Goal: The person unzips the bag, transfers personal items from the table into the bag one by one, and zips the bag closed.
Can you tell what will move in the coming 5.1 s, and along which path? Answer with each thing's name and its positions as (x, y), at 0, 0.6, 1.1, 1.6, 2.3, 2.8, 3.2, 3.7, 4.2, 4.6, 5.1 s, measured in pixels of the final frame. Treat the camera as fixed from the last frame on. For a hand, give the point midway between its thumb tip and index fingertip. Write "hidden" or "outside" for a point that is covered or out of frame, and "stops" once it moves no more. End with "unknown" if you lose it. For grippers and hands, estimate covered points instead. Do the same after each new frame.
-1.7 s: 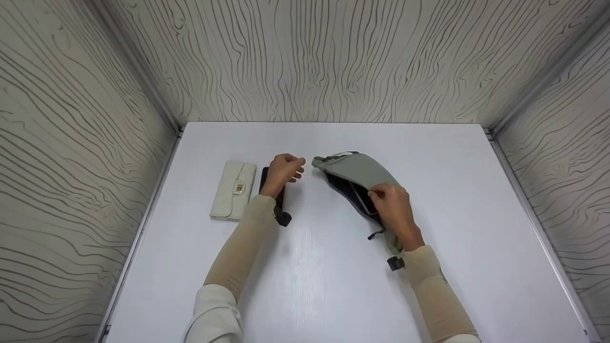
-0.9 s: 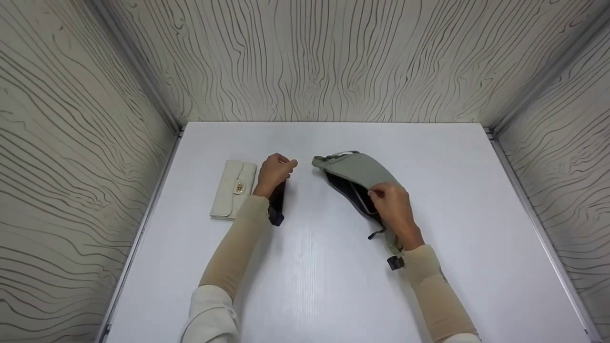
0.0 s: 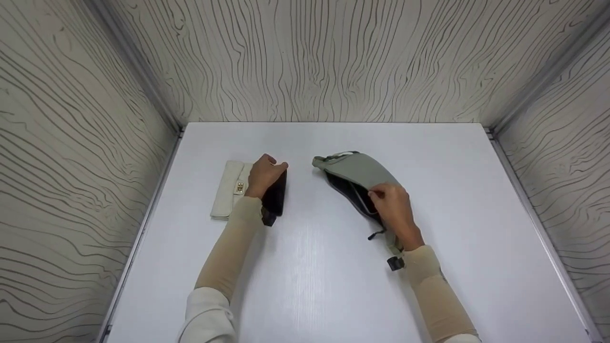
left hand: (288, 173) (283, 175) (282, 176) (281, 179) (279, 182) (281, 184) (281, 188) (281, 190) (283, 189) (281, 187) (277, 183)

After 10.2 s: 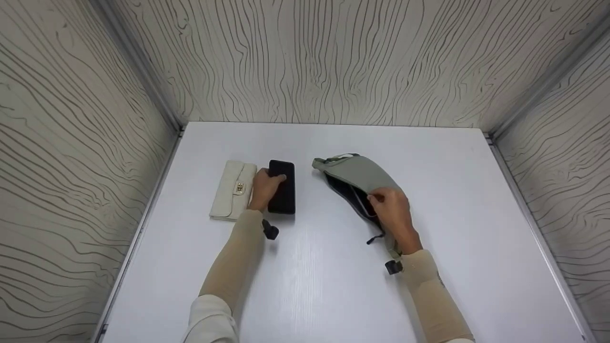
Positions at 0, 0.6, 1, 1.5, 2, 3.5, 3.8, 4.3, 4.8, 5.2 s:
black smartphone: (282, 187) (284, 187) (286, 189) (290, 189) (292, 191) (301, 194) (304, 194) (309, 196) (312, 198) (317, 199)
left hand: (287, 182) (289, 182) (291, 182) (295, 184) (297, 185) (306, 188) (309, 189) (313, 190) (318, 193) (322, 194)

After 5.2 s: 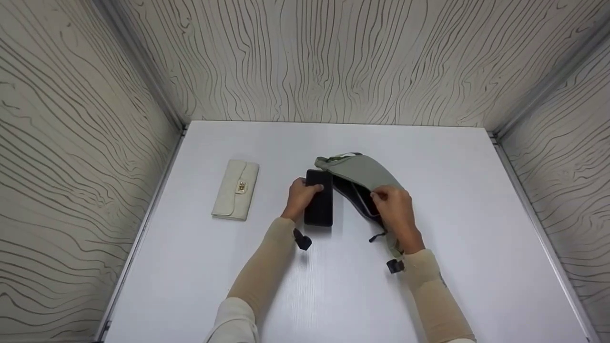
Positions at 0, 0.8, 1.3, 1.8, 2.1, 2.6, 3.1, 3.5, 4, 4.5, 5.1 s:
black smartphone: (319, 198) (324, 199) (328, 201) (331, 200) (332, 200) (336, 198) (339, 197) (341, 197) (345, 195) (353, 196) (356, 196)
left hand: (324, 193) (329, 194) (332, 195) (336, 196) (336, 196) (340, 195) (342, 195) (343, 195) (344, 193) (346, 194) (351, 192)

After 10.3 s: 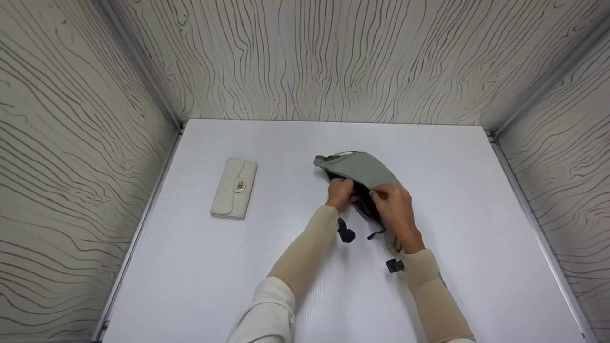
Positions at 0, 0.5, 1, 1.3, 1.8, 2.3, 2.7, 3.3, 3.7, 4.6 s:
left hand: (359, 192) (360, 192) (358, 192) (361, 192) (361, 194) (345, 195) (333, 189) (325, 183) (318, 178) (309, 173)

